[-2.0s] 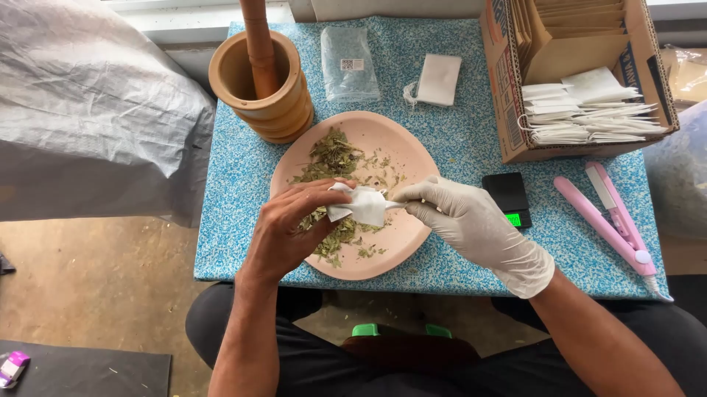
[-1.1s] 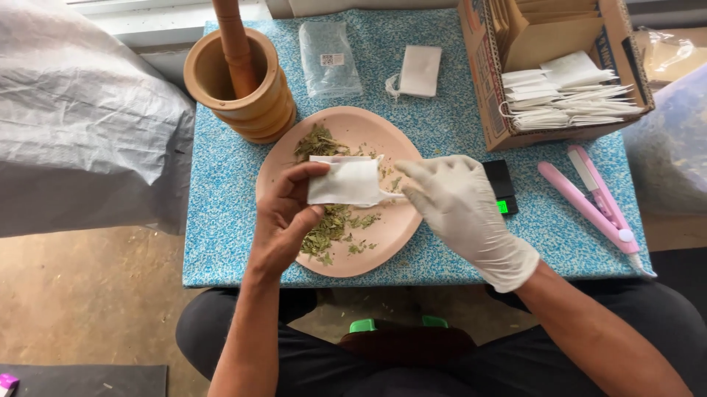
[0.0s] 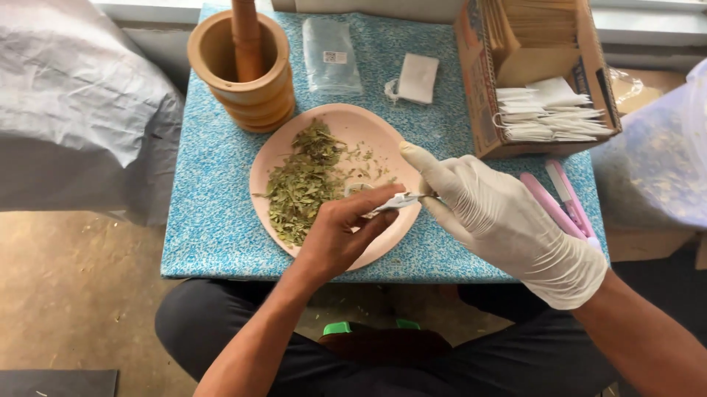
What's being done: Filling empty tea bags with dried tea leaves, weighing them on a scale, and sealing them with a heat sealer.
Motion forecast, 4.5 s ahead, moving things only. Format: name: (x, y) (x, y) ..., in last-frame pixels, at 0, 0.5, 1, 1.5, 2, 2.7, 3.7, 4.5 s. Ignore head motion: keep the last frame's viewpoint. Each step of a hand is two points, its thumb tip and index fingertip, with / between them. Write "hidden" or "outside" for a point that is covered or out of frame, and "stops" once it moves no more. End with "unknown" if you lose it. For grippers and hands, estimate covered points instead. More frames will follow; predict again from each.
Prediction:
white drawstring tea bag: (394, 203) (382, 188) (377, 204) (376, 193) (370, 192) (384, 199) (499, 166) (490, 184)
left hand: (393, 218)/(404, 193) (382, 213)/(392, 204) (369, 201)/(363, 195) (357, 197)/(364, 169) (354, 196)/(360, 165) (365, 204)/(376, 178) (346, 190)/(340, 145) (326, 180)/(318, 144)
right hand: (425, 193)/(414, 150) (407, 193)/(400, 170) (397, 197)/(407, 192) (393, 204)/(399, 192) (390, 203)/(391, 180) (402, 156)/(402, 150) (514, 159)/(520, 147) (523, 176)/(528, 187)

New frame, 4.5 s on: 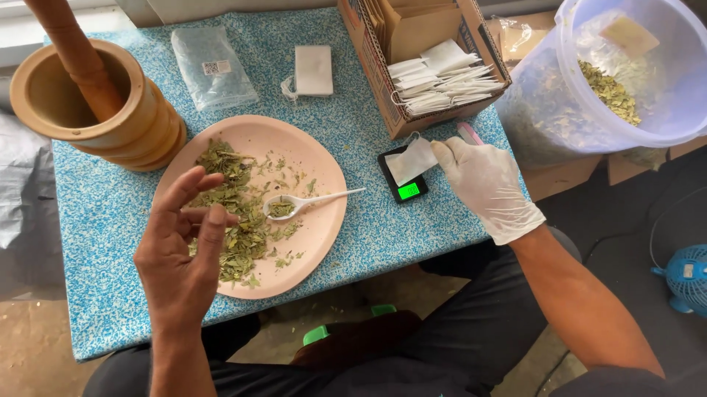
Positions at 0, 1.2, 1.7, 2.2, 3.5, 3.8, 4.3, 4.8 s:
left hand: (221, 209)/(199, 173) (157, 173)/(176, 180) (167, 189)/(180, 192) (162, 197)/(171, 201) (165, 203)/(171, 209) (160, 201)/(167, 209) (155, 202)/(161, 209) (146, 210)/(166, 202)
right hand: (437, 147)/(447, 154) (456, 153)/(477, 191) (436, 155)/(436, 169) (455, 144)/(452, 137) (444, 144)/(428, 135) (445, 144)/(442, 130) (467, 166)/(446, 136) (453, 166)/(429, 144)

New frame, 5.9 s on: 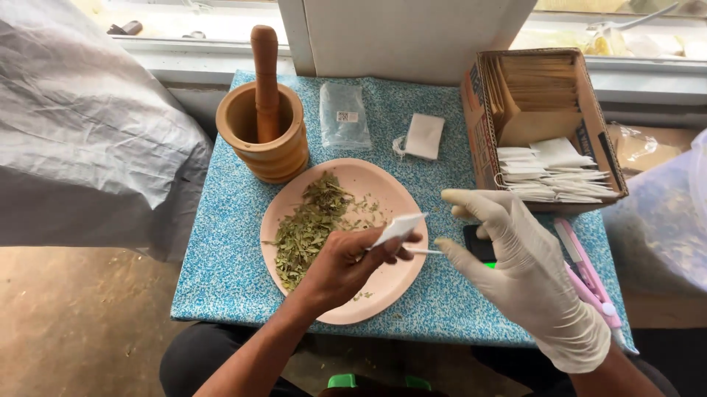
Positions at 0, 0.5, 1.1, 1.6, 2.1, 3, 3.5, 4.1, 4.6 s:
white drawstring tea bag: (399, 229) (395, 245) (371, 226) (329, 216) (330, 222) (363, 252) (383, 258) (386, 260) (389, 258)
white plastic spoon: (418, 250) (418, 250) (418, 250) (387, 248) (388, 239) (430, 230) (429, 238) (424, 242) (433, 247)
left hand: (400, 248)/(418, 235) (403, 258)/(412, 261) (347, 227)/(366, 226) (319, 224)/(317, 196) (333, 228)/(328, 205) (363, 252)/(373, 239) (386, 285)/(396, 227) (387, 289)/(398, 233) (386, 286)/(400, 234)
right hand: (442, 246)/(449, 198) (417, 257)/(421, 228) (407, 249)/(414, 217) (399, 254)/(404, 245) (408, 237)/(403, 240) (458, 230)/(444, 217) (458, 223)/(443, 233) (463, 230)/(437, 233) (458, 242)/(448, 240)

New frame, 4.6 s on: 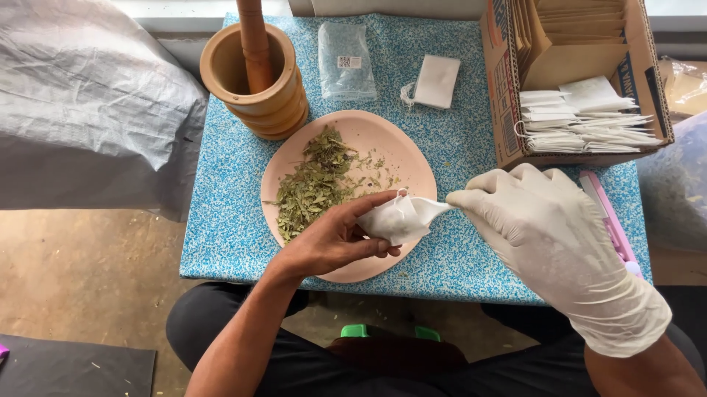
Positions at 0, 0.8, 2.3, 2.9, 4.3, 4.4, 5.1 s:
white drawstring tea bag: (394, 219) (358, 186) (472, 176) (501, 193) (501, 197) (498, 196) (515, 178)
white plastic spoon: (440, 207) (447, 164) (390, 203) stops
left hand: (389, 248)/(405, 194) (361, 219)/(364, 174) (330, 189)/(341, 163) (266, 201)/(262, 169) (235, 176)/(222, 153) (234, 174)/(222, 152) (228, 159)/(226, 145)
right hand: (468, 202)/(456, 199) (479, 175)/(467, 159) (488, 193)/(487, 179) (536, 185)/(522, 174) (531, 185)/(519, 177) (519, 187)/(514, 174) (531, 176)/(536, 174)

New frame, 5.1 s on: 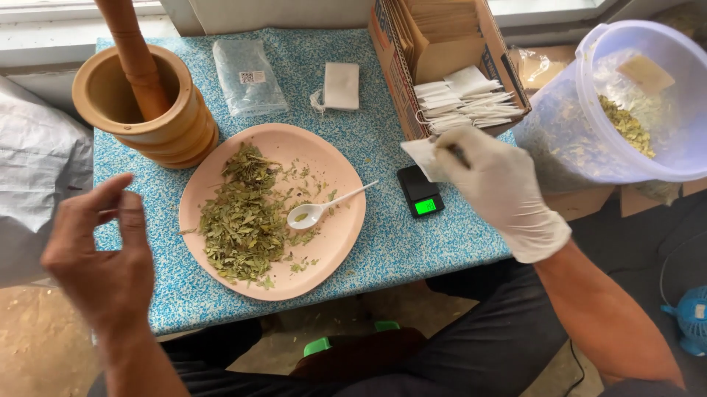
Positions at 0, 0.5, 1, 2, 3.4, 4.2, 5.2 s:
white drawstring tea bag: (425, 158) (313, 193) (302, 190) (320, 215) (227, 223) (252, 232) (254, 226)
white plastic spoon: (326, 205) (326, 205) (326, 205) (326, 205) (309, 178) (304, 209) (300, 216)
left hand: (132, 190)/(126, 174) (310, 219)/(291, 173) (288, 202)/(294, 190) (298, 221)/(321, 199) (214, 248)/(219, 217) (235, 260)/(243, 226) (235, 234)/(231, 191)
right hand: (437, 153)/(440, 151) (341, 191)/(344, 189) (329, 212)/(313, 166) (336, 208)/(324, 207) (337, 187)/(320, 176) (322, 212)/(301, 205) (308, 225)/(294, 217)

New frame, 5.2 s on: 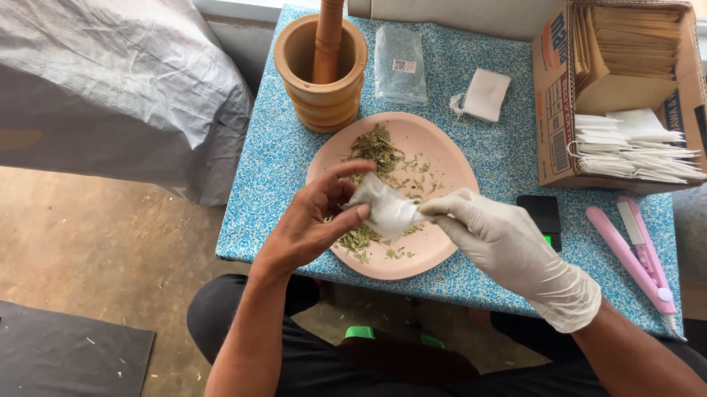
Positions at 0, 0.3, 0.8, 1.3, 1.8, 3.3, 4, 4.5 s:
white drawstring tea bag: (383, 207) (384, 202) (385, 207) (383, 202) (389, 209) (391, 184) (552, 210) (542, 214)
white plastic spoon: (421, 212) (424, 211) (420, 213) (426, 204) (422, 212) (430, 214) (447, 215) (447, 215)
left hand: (369, 209)/(376, 170) (374, 216)/(381, 196) (382, 215)/(372, 202) (370, 204)/(374, 196) (384, 203)/(377, 212) (387, 196)/(382, 155) (390, 197)/(373, 138) (369, 191)/(352, 132)
right hand: (434, 223)/(422, 212) (441, 218)/(429, 206) (435, 221)/(425, 210) (449, 213)/(436, 199) (440, 219)/(427, 206) (444, 215)/(443, 194) (574, 216)/(571, 176) (601, 217)/(620, 209)

